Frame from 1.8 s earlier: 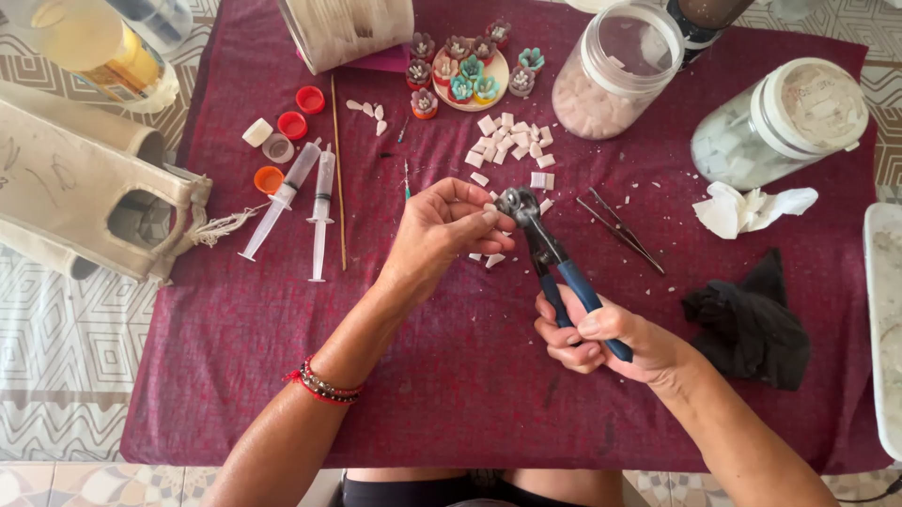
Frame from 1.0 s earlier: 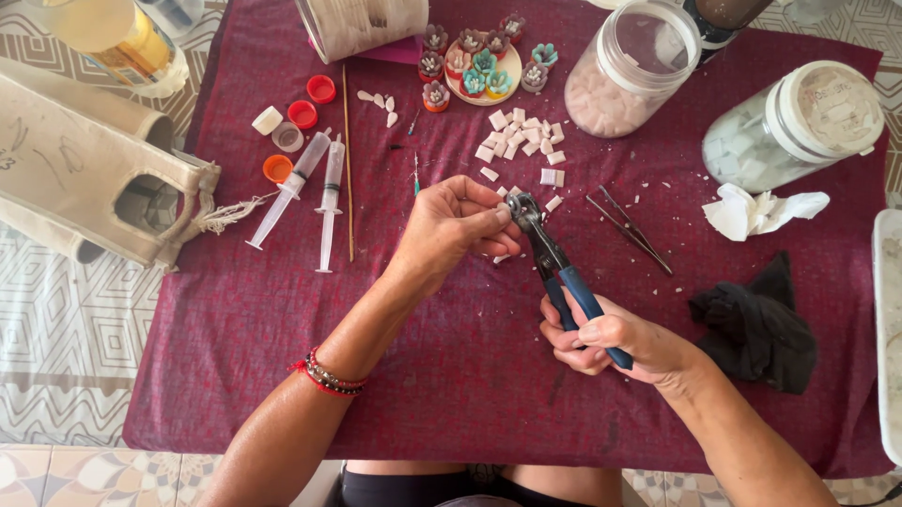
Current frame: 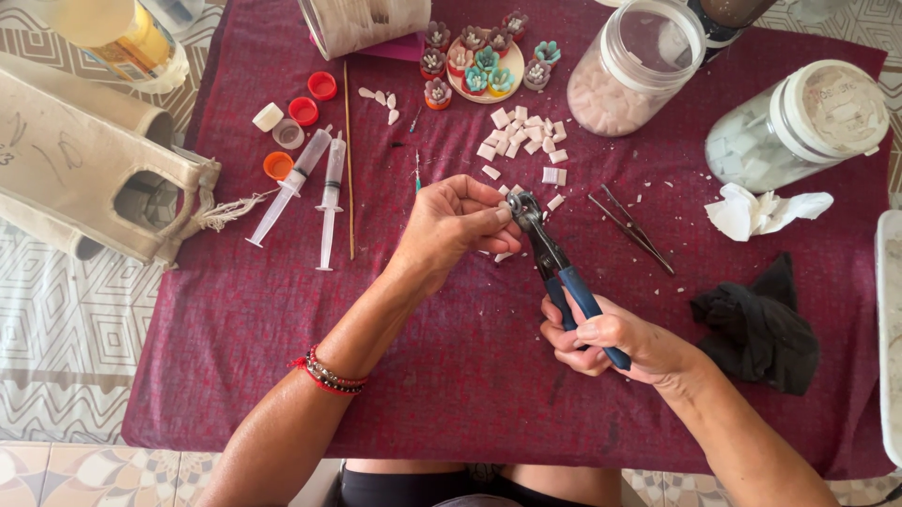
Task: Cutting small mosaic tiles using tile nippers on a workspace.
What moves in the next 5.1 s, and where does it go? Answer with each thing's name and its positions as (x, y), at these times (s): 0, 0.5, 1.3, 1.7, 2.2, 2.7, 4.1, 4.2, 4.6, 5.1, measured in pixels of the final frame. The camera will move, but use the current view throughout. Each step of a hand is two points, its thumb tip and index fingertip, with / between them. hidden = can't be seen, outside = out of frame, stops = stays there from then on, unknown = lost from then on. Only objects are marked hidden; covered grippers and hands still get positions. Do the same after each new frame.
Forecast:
blue-handled tile nippers: (558, 273) (563, 268) (560, 267) (561, 268) (560, 269) (560, 271) (573, 255) stops
left hand: (510, 216)/(504, 205) (511, 214)/(504, 201) (508, 214)/(503, 202) (508, 213)/(505, 201) (509, 214)/(505, 203) (506, 214)/(503, 202) (507, 200)/(508, 193) (506, 199)/(504, 195) (504, 197)/(504, 184) (501, 198)/(499, 189)
right hand: (578, 335)/(550, 321) (587, 328)/(551, 316) (581, 328)/(555, 317) (592, 332)/(548, 320) (587, 332)/(549, 321) (571, 330)/(553, 320) (612, 313)/(559, 305) (611, 313)/(559, 305) (610, 312)/(558, 305) (601, 321)/(556, 310)

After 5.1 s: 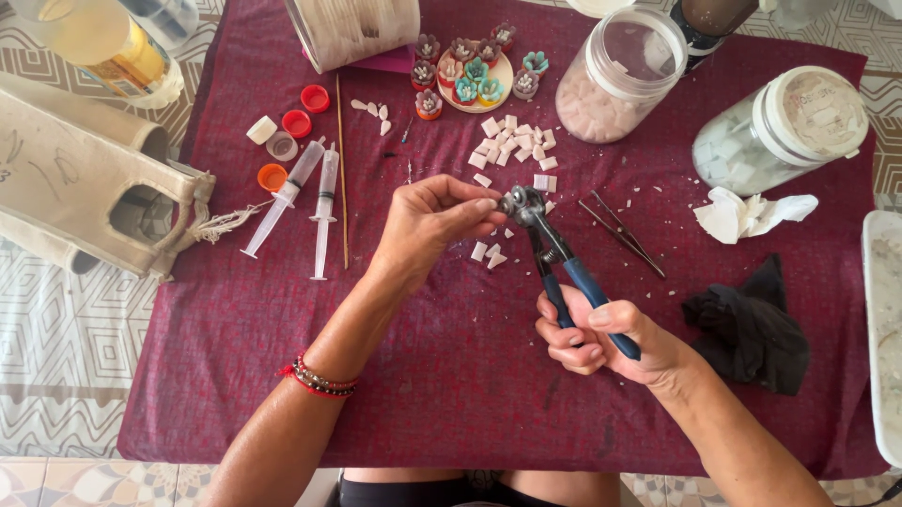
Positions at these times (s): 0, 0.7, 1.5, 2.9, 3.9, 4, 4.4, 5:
left hand: (492, 206)/(491, 197) (493, 217)/(495, 204) (493, 218)/(494, 208) (490, 210)/(491, 181) (494, 209)/(490, 176) (492, 209)/(491, 178) (493, 208)/(493, 188) (494, 222)/(492, 207)

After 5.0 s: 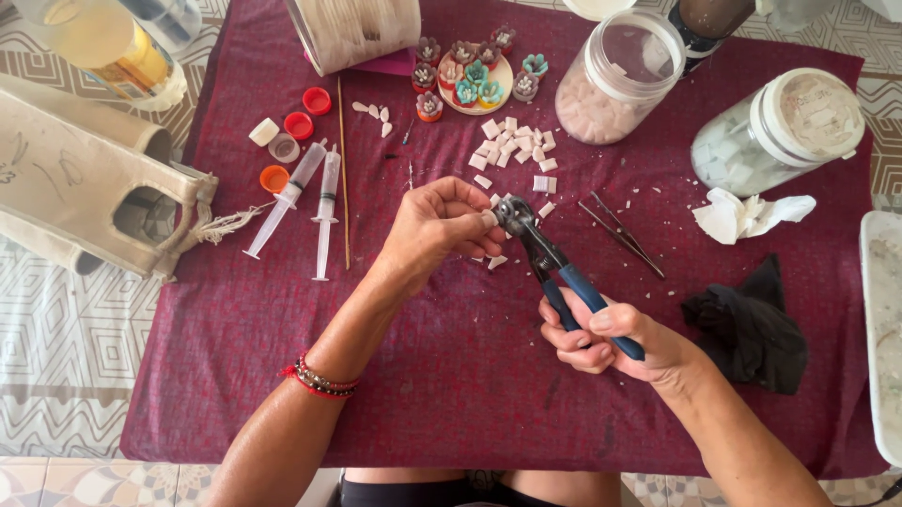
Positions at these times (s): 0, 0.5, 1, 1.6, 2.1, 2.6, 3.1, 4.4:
right hand: (595, 329)/(551, 319) (584, 334)/(549, 327) (582, 331)/(549, 327) (576, 332)/(547, 327) (569, 331)/(547, 327) (590, 330)/(545, 328) (580, 334)/(544, 328) (590, 334)/(543, 330)

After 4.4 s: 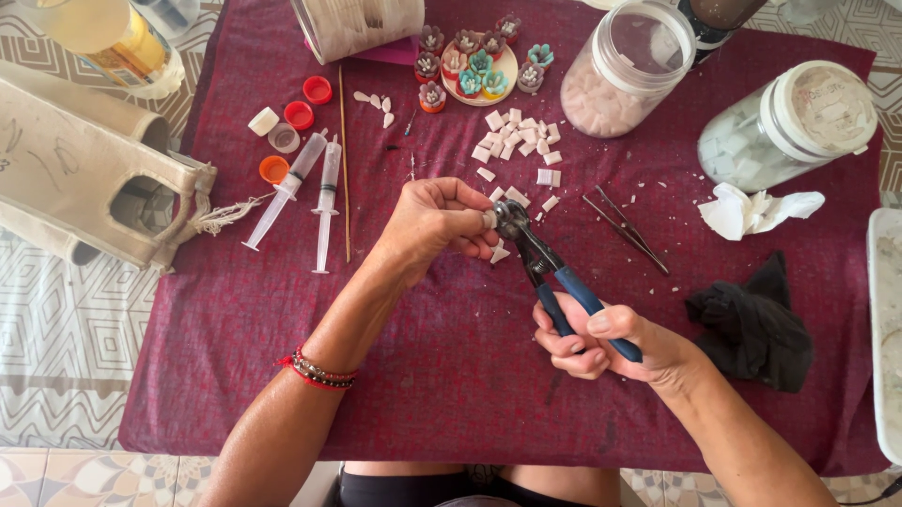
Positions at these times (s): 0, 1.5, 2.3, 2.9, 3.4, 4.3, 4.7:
blue-handled tile nippers: (554, 276) (570, 259) (571, 257) (626, 241) (629, 224) (565, 263) (561, 271)
small pale pink petal-shaped tile: (490, 218) (492, 202) (495, 199) (551, 275) (533, 250) (499, 202) (503, 208)
left hand: (491, 222)/(494, 210) (484, 214)/(496, 193) (497, 212)/(498, 188) (555, 287)/(560, 270) (518, 224)/(511, 210) (506, 217)/(495, 195) (505, 218)/(496, 201)
right hand: (593, 331)/(545, 326) (608, 314)/(554, 308) (595, 324)/(548, 306) (569, 301)/(589, 272) (623, 283)/(589, 259) (587, 322)/(547, 305) (587, 337)/(536, 312)

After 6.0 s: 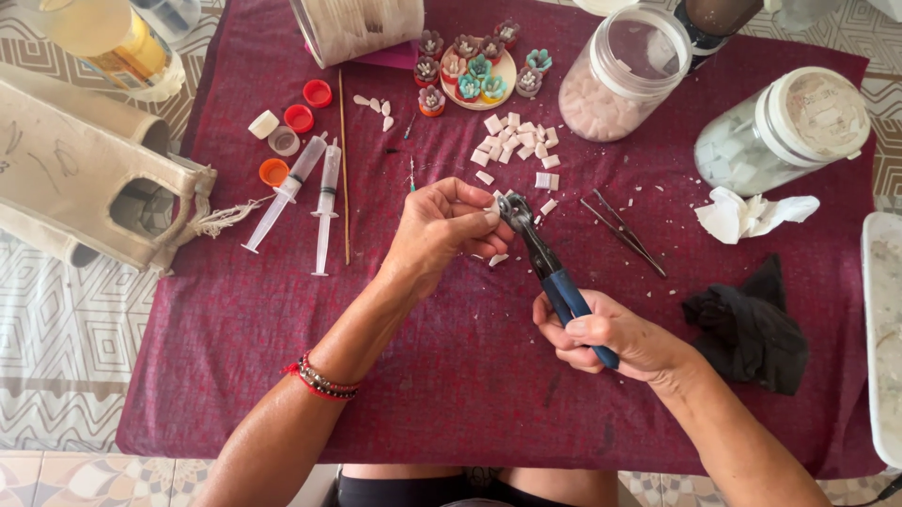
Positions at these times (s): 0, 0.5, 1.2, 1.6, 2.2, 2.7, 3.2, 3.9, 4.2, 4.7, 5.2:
blue-handled tile nippers: (554, 276) (556, 274) (552, 276) (552, 274) (554, 280) (553, 280) (554, 276) (566, 268) (560, 273) (570, 263) (582, 256)
small pale pink petal-shaped tile: (495, 207) (500, 211) (498, 211) (494, 206) (501, 214) (501, 216) (499, 211) (431, 234) (433, 229) stops
left hand: (497, 220)/(494, 204) (503, 221)/(498, 203) (500, 221)/(497, 204) (495, 217)/(495, 200) (504, 223)/(498, 209) (503, 226)/(500, 212) (499, 221)/(498, 211) (428, 233)/(440, 228) (421, 218)/(425, 208) (430, 231)/(432, 222) (428, 235)/(433, 217)
right hand: (566, 330)/(525, 316) (586, 334)/(529, 316) (577, 336)/(536, 322) (564, 326)/(529, 317) (588, 347)/(525, 323) (581, 342)/(537, 327) (564, 330)/(542, 321) (594, 332)/(547, 313) (591, 337)/(543, 320) (600, 330)/(549, 311) (615, 326)/(558, 304)

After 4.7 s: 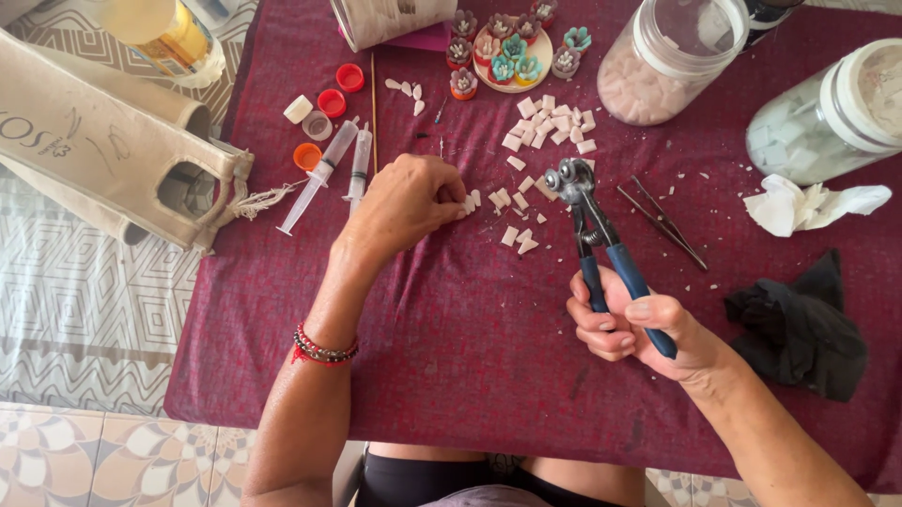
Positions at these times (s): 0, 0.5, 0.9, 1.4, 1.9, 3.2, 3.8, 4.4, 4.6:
blue-handled tile nippers: (602, 251) (614, 244) (688, 218) (660, 229) (651, 227) (631, 230) (604, 238) (591, 257) (588, 259)
small pale pink petal-shaped tile: (464, 208) (465, 209) (490, 212) (490, 212) (490, 212) (490, 212) hidden hidden hidden
small pale pink rectangular tile: hidden hidden hidden hidden hidden (546, 131) (530, 174) (537, 186) (533, 188)
left hand: (458, 214)/(460, 206) (456, 218)/(461, 201) (466, 172)/(499, 160) (526, 142)/(568, 122) (510, 132)/(539, 122) (551, 136)/(548, 113) (530, 184)/(531, 162) (538, 192)/(531, 183) (536, 193)/(531, 185)
right hand: (630, 320)/(577, 299) (647, 317)/(586, 292) (653, 307)/(630, 255) (622, 302)/(613, 259) (618, 300)/(604, 257) (623, 309)/(594, 272) (622, 310)/(581, 286) (603, 330)/(567, 301) (602, 330)/(566, 306)

